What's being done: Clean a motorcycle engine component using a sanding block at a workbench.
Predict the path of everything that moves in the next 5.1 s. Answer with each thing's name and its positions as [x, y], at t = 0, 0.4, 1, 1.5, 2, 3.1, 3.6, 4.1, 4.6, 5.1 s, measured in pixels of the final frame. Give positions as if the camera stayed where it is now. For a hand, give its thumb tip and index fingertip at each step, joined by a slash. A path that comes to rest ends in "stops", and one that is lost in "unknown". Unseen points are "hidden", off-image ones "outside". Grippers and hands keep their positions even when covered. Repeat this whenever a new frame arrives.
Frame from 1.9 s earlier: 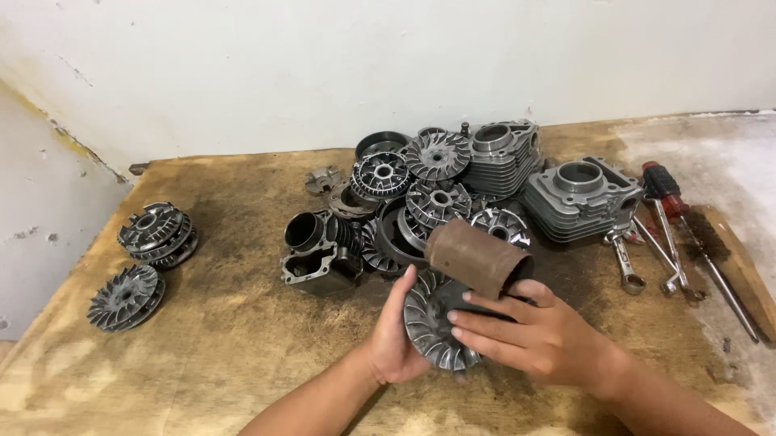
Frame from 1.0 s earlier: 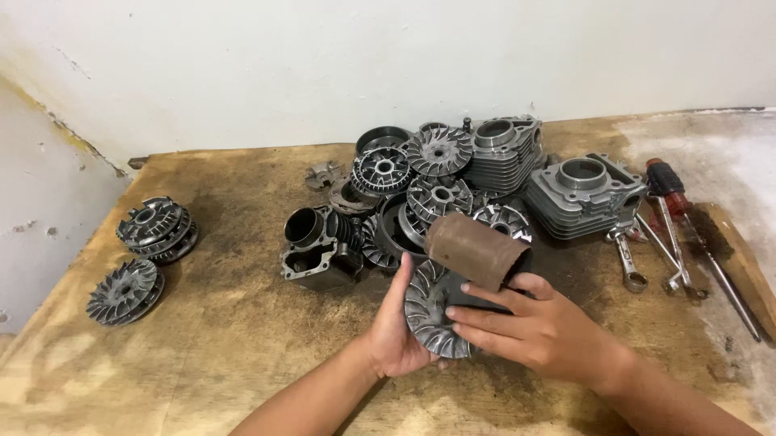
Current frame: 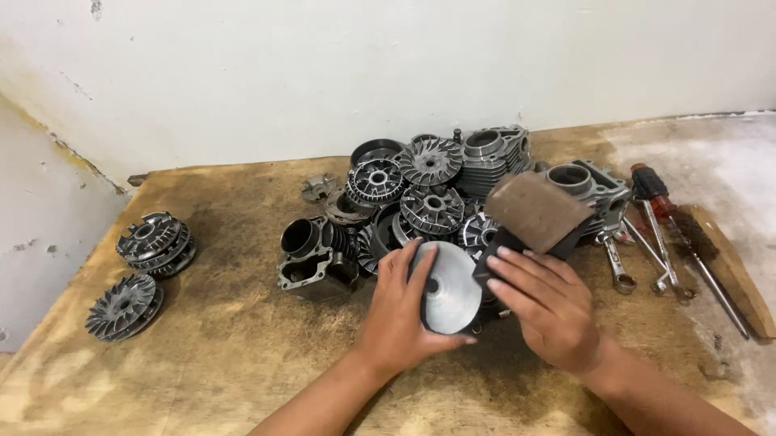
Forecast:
finned silver pulley disc: [445, 288] [432, 292] [443, 292] [428, 305] [434, 308] [439, 339] [421, 311] [430, 320] [421, 313] [426, 319]
brown sandpaper roll: [535, 218] [474, 281] [509, 274] [479, 255] [522, 237] [496, 279] [495, 267] [499, 270] [487, 297] [495, 274]
left hand: [473, 341]/[433, 244] [461, 329]/[438, 246] [446, 314]/[413, 238] [375, 277]/[434, 265] [380, 277]/[440, 266] [402, 290]/[458, 272] [376, 284]/[437, 262] [389, 286]/[451, 275] [383, 285]/[449, 271] [393, 288]/[453, 278]
right hand: [505, 292]/[491, 285] [482, 335]/[456, 326] [476, 322]/[466, 321] [469, 329]/[456, 312] [493, 318]/[476, 303] [444, 389]/[426, 327] [448, 388]/[432, 327] [457, 348]/[439, 316] [464, 375]/[431, 354] [448, 353]/[426, 338]

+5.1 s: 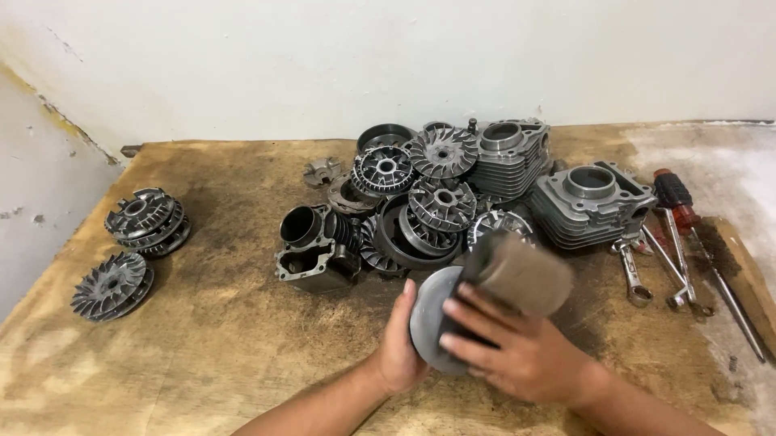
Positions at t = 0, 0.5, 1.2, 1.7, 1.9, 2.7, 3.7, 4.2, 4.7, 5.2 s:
finned silver pulley disc: [438, 321] [440, 320] [440, 316] [440, 313] [452, 317] [433, 313] [438, 318] [435, 309] [442, 305] [447, 318]
brown sandpaper roll: [515, 279] [519, 283] [518, 308] [512, 300] [535, 258] [497, 301] [501, 301] [500, 310] [512, 308] [516, 272]
left hand: [405, 287]/[469, 279] [400, 287]/[468, 278] [398, 281]/[462, 274] [395, 278]/[460, 267] [402, 279]/[463, 272] [408, 279]/[472, 275] [421, 290]/[478, 274] [402, 276]/[465, 270] [394, 272]/[456, 265] [417, 280]/[473, 270]
right hand: [458, 358]/[438, 342] [469, 363]/[447, 350] [472, 345]/[447, 355] [474, 379]/[447, 346] [481, 338]/[461, 299] [466, 374]/[437, 349] [458, 370]/[435, 347] [474, 376]/[445, 354] [492, 377]/[463, 351] [467, 344]/[450, 312]

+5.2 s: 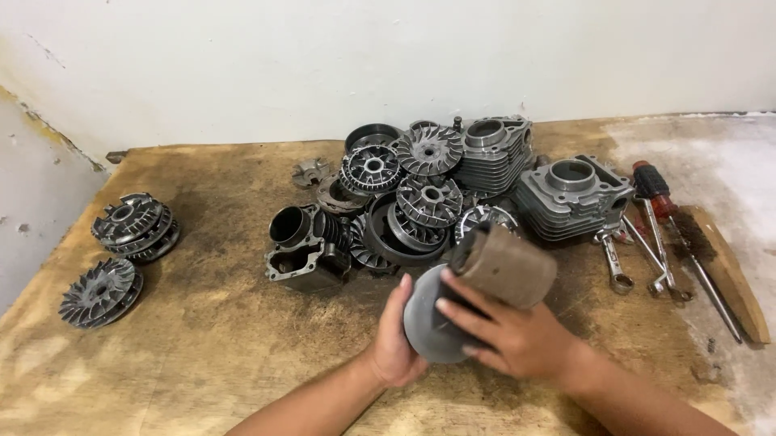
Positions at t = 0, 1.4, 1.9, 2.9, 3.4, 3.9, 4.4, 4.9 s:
finned silver pulley disc: [435, 315] [442, 326] [424, 287] [431, 329] [444, 336] [452, 325] [452, 318] [462, 320]
brown sandpaper roll: [501, 268] [507, 247] [514, 241] [487, 301] [514, 287] [524, 265] [527, 240] [529, 236]
left hand: [404, 278]/[460, 266] [404, 288]/[463, 278] [372, 268]/[424, 236] [407, 294]/[467, 287] [431, 301]/[476, 269] [433, 301]/[470, 268] [435, 310]/[459, 254] [448, 331]/[460, 258]
right hand: [456, 341]/[437, 309] [446, 332]/[431, 294] [465, 311]/[447, 270] [445, 354]/[418, 341] [448, 319]/[435, 323] [467, 303]/[450, 292] [477, 294]/[465, 266] [488, 293]/[470, 257]

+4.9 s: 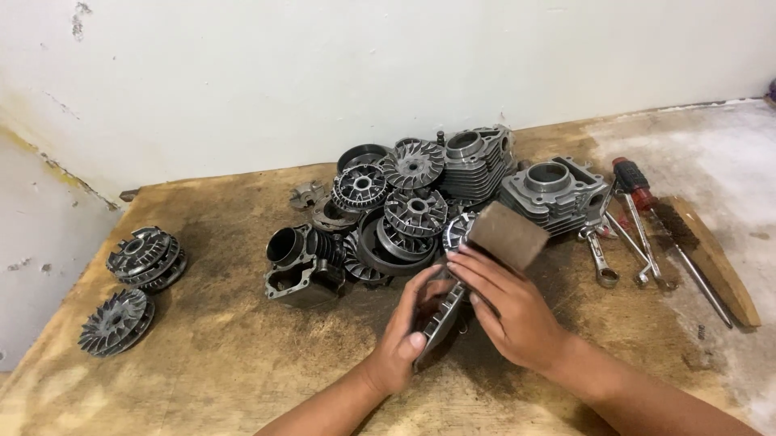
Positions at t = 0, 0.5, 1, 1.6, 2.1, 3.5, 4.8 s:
finned silver pulley disc: [441, 322] [441, 315] [435, 317] [430, 326] [430, 320] [428, 314] [426, 312]
brown sandpaper roll: [504, 237] [495, 250] [494, 254] [508, 258] [507, 254] [508, 255] [518, 253]
left hand: [426, 333]/[439, 264] [430, 322]/[445, 278] [447, 338]/[443, 279] [426, 343]/[440, 331] [430, 339]/[442, 315] [437, 323]/[441, 290] [441, 318]/[438, 297]
right hand: [471, 296]/[450, 262] [462, 303]/[448, 261] [457, 311]/[438, 274] [466, 318]/[436, 281] [467, 317]/[430, 285] [464, 311]/[421, 297] [461, 286]/[423, 281]

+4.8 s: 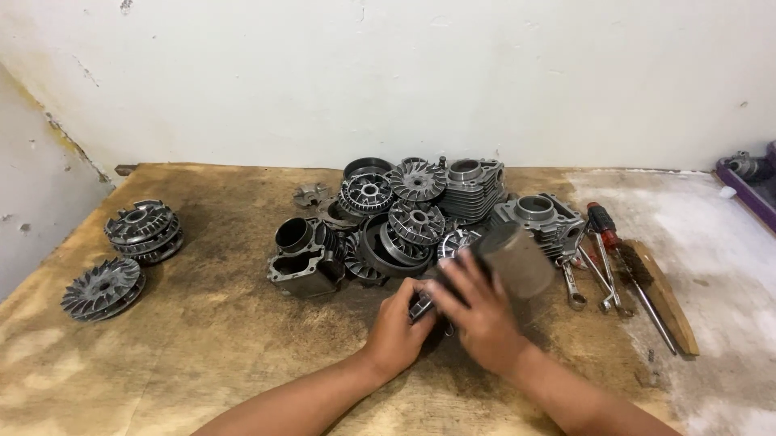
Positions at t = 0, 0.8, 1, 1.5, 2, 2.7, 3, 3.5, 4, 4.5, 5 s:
finned silver pulley disc: [423, 306] [427, 296] [429, 300] [416, 289] [418, 295] [417, 298] [402, 274] [416, 270] [432, 300] [432, 308] [434, 309]
brown sandpaper roll: [512, 262] [534, 254] [521, 261] [547, 266] [528, 266] [513, 273] [500, 261] [507, 265] [495, 273] [501, 280] [507, 272]
left hand: [436, 314]/[436, 294] [435, 314]/[417, 298] [440, 318]/[424, 306] [419, 298]/[406, 286] [398, 272]/[411, 273] [399, 269]/[413, 265] [372, 253]/[390, 246] [373, 260]/[402, 256] [417, 288]/[425, 293] [425, 295]/[431, 296] [423, 294]/[441, 288]
right hand: [457, 287]/[427, 276] [477, 287]/[467, 259] [464, 293]/[458, 266] [479, 291]/[469, 263] [473, 302]/[450, 277] [469, 294]/[433, 293] [469, 297]/[433, 300] [460, 301]/[431, 289] [434, 342]/[419, 301] [437, 336]/[421, 318] [441, 326]/[424, 303]

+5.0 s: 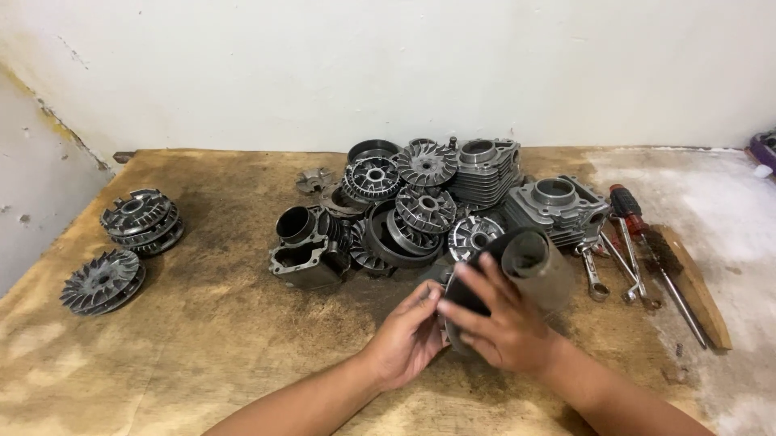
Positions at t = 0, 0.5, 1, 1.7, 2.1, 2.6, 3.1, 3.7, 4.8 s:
finned silver pulley disc: [447, 309] [445, 317] [445, 320] [447, 297] [451, 303] [436, 310] [435, 305] [439, 290] [427, 278]
brown sandpaper roll: [530, 270] [524, 309] [521, 300] [561, 256] [553, 261] [533, 282] [529, 279] [552, 252] [545, 245]
left hand: [436, 293]/[455, 286] [442, 304]/[451, 306] [438, 309]/[461, 282] [444, 315]/[441, 266] [453, 327]/[445, 289] [448, 324]/[456, 276] [446, 322]/[451, 285] [443, 310]/[432, 282] [430, 297]/[405, 267]
right hand: [456, 329]/[437, 305] [444, 328]/[425, 338] [440, 351]/[427, 323] [485, 275]/[482, 243] [474, 297]/[469, 260] [475, 301]/[434, 306] [473, 288]/[439, 299] [489, 285]/[470, 252] [489, 282]/[471, 245]

